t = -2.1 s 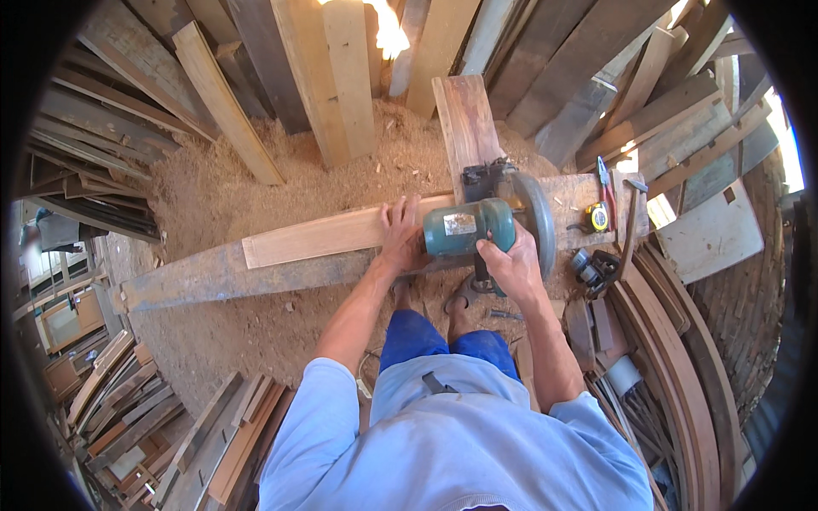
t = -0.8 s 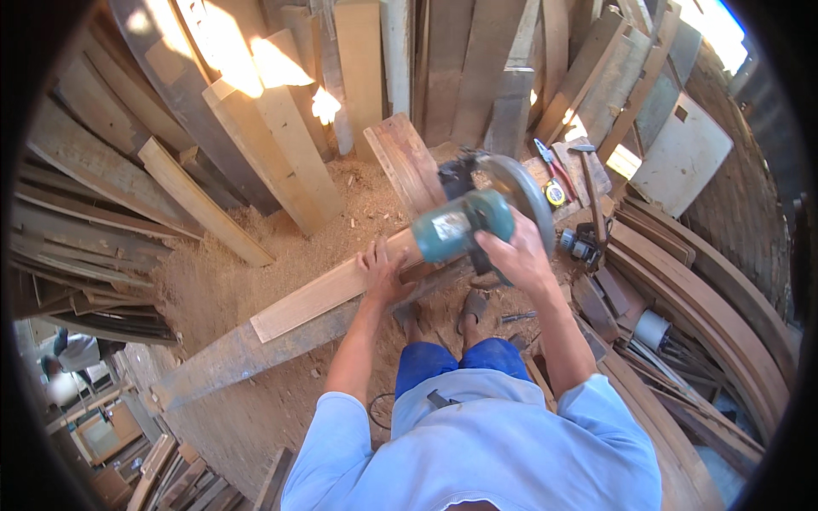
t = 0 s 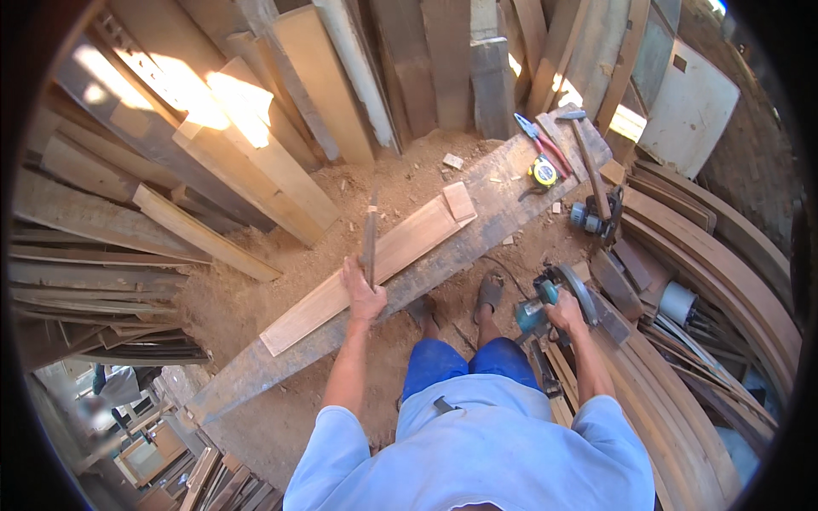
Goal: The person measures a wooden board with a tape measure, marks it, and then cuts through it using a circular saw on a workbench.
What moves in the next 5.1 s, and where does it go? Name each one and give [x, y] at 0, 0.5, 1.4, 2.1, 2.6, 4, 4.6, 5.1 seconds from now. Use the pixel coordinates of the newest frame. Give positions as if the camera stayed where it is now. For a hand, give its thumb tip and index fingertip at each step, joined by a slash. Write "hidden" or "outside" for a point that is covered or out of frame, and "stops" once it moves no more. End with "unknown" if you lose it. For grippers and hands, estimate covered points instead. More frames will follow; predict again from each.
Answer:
teal circular saw: [552, 304] [541, 271] hidden [499, 267] stops
long pale wooden board: [381, 262] [381, 262] [381, 262] [381, 262] [378, 279] stops
brown wooden T-shaped saw guide: [369, 243] [362, 229] [363, 230] [373, 242] [252, 347] [246, 356] stops
yellow tape measure: [543, 171] [543, 171] [543, 171] [543, 171] [543, 171] [537, 170] [457, 298] [475, 244]
small wooden offcut block: [459, 201] [459, 201] [459, 201] [459, 201] [332, 243] hidden hidden hidden
left hand: [372, 287]/[350, 256] [363, 304]/[341, 274] [366, 301]/[349, 276] [392, 278]/[378, 264] [293, 378]/[299, 381] [380, 301]/[361, 266] [451, 299]/[455, 297] [307, 348]/[316, 347]
right hand: [548, 305]/[554, 297] [531, 271]/[536, 265] [493, 284]/[496, 277] [519, 198]/[518, 189] [367, 234]/[369, 213] [533, 185]/[538, 149] [450, 307]/[442, 274] [479, 254]/[464, 242]

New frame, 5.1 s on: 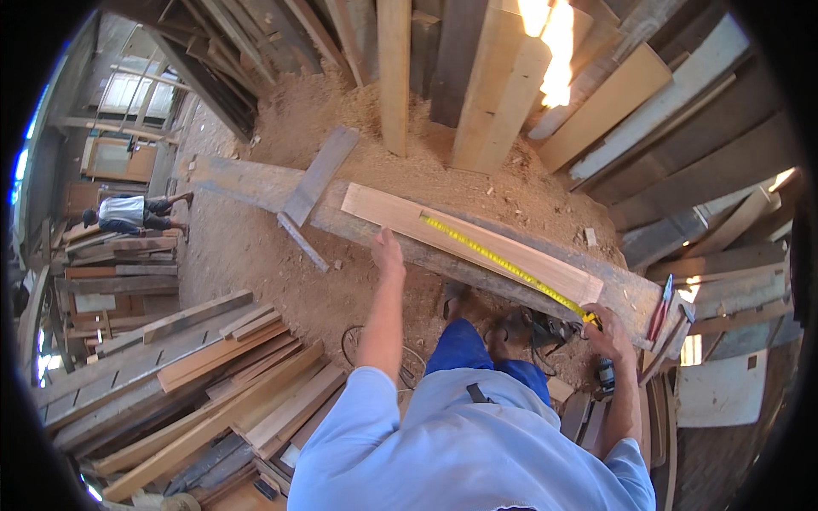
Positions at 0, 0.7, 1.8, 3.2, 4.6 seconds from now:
long pale wooden board: [476, 245] [477, 255] [469, 262] stops
yellow tape measure: [591, 318] [517, 257] [610, 302] stops
left hand: [385, 232]/[388, 237] [450, 252]/[433, 262] [436, 288]/[419, 276] [436, 249]/[424, 261] [436, 287]/[424, 272]
right hand: [587, 327]/[585, 308] [513, 263]/[515, 248] [607, 310]/[607, 291] stops

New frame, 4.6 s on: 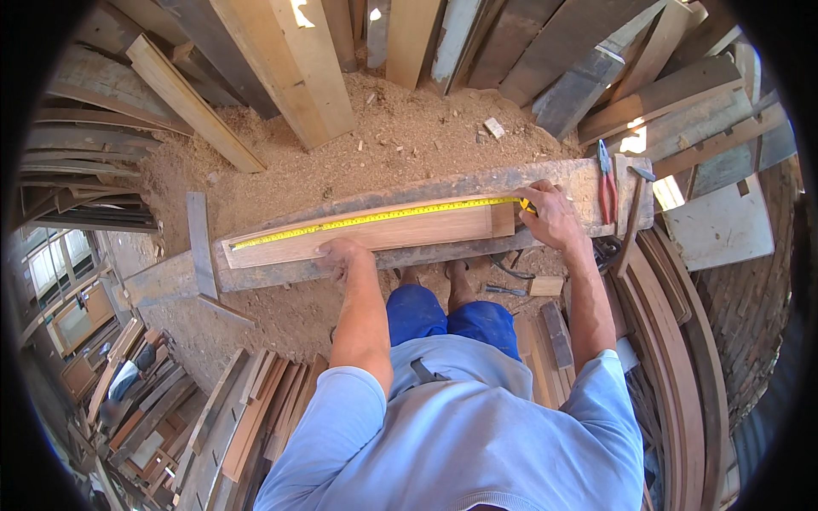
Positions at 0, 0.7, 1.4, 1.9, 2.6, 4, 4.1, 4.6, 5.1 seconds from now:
long pale wooden board: [371, 231] [369, 224] [375, 219] [371, 222] [377, 222] [376, 231] [368, 229] [366, 221] [371, 213]
yellow tape measure: [527, 204] [520, 224] [526, 229] [523, 229] [541, 229] [539, 236] [522, 236] [404, 226] [391, 215]
left hand: [351, 275]/[335, 266] [330, 239]/[342, 268] [332, 235]/[327, 251] [355, 264]/[334, 260] [372, 254]/[330, 244] [390, 250]/[410, 212] [388, 247]/[405, 212] [392, 253]/[379, 224] [391, 251]/[379, 223]
right hand: [527, 214]/[518, 193] [524, 228]/[514, 210] [529, 237]/[520, 218] [525, 236]/[516, 217] [538, 237]/[530, 216] [540, 241]/[535, 219] [524, 242]/[519, 220] [403, 234]/[401, 212] [391, 225]/[386, 203]

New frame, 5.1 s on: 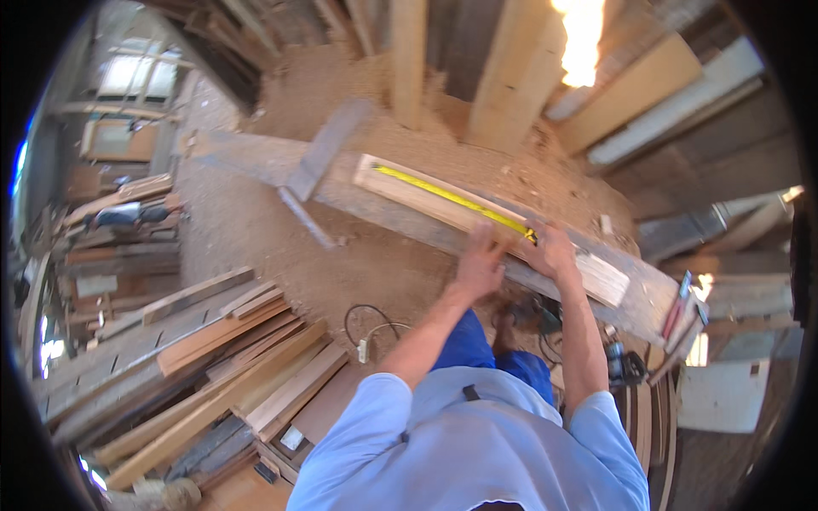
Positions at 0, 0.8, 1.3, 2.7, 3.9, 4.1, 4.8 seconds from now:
brown wooden T-shaped saw guide: [326, 153] [326, 153] [326, 153] hidden [323, 149] [310, 142] [581, 235]
yellow tape measure: [532, 235] [626, 291] [625, 298] [659, 314] stops
left hand: [498, 266]/[506, 237] [475, 264]/[483, 236] [487, 266]/[504, 234] [511, 256]/[536, 224] [293, 192]/[289, 193] [312, 177]/[307, 170] [509, 300]/[529, 281]
right hand: [524, 243]/[526, 225] [621, 298]/[622, 277] [621, 305]/[621, 285] [610, 278]/[629, 274] [568, 316]/[577, 314] [556, 296]/[568, 290] [549, 297]/[542, 294]

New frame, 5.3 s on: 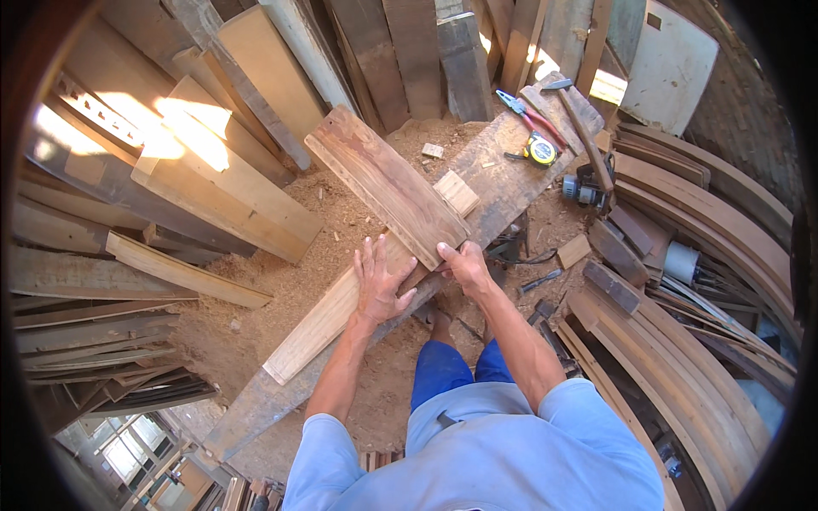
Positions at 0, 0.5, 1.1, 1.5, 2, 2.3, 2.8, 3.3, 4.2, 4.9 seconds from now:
teal circular saw: [506, 247] [506, 247] [506, 247] [506, 247] [506, 247] [506, 247] [519, 250] [533, 254] [574, 297] [505, 272]
long pale wooden board: [368, 278] [368, 278] [369, 276] [371, 274] [370, 275] [369, 279] [368, 311] [361, 294] [369, 279] [364, 278]
brown wooden T-shaped saw guide: [387, 187] [385, 186] [384, 187] [368, 186] stops
left hand: [409, 294]/[414, 259] [408, 294]/[415, 264] [409, 293]/[417, 264] [409, 292]/[415, 264] [407, 293]/[415, 265] [403, 297]/[408, 271] [410, 307]/[413, 285] [402, 305]/[407, 279] [409, 291]/[416, 263] [416, 289]/[412, 256]
right hand: [437, 245]/[442, 252] [437, 246]/[438, 253] [443, 248]/[443, 256] [531, 172]/[547, 140] [548, 218]/[561, 206] [493, 277]/[498, 275] [491, 271]/[492, 261] [527, 259]/[529, 245] [574, 316]/[578, 300] [510, 302]/[513, 279]

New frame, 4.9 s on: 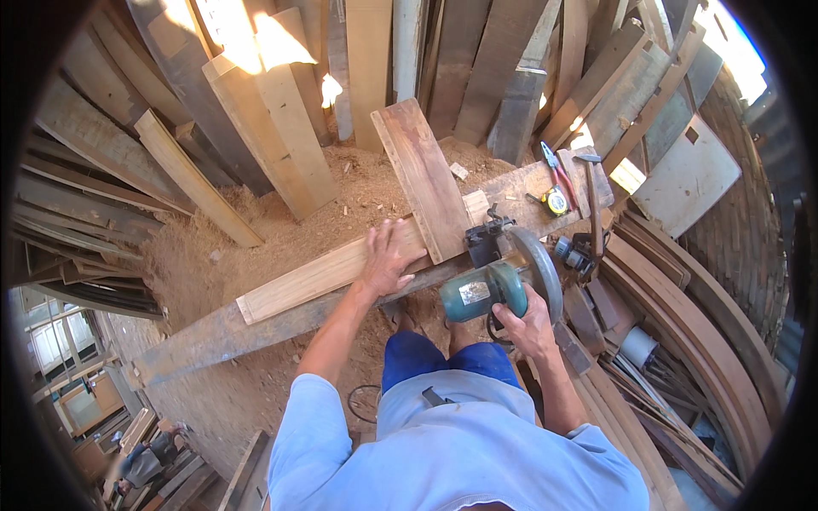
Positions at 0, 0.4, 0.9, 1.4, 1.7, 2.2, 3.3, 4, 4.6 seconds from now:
teal circular saw: [501, 284] [496, 283] [467, 274] [451, 265] [448, 258] [446, 249] [457, 251] [525, 291] [472, 272]
left hand: [409, 279]/[418, 249] [410, 279]/[406, 241] stops
right hand: [498, 309]/[505, 293] [498, 308]/[504, 299] [478, 297]/[481, 286] [463, 292]/[463, 280] [458, 284]/[458, 271] [453, 275]/[453, 260] [453, 267]/[454, 252] [520, 318]/[522, 300] [478, 297]/[479, 286]

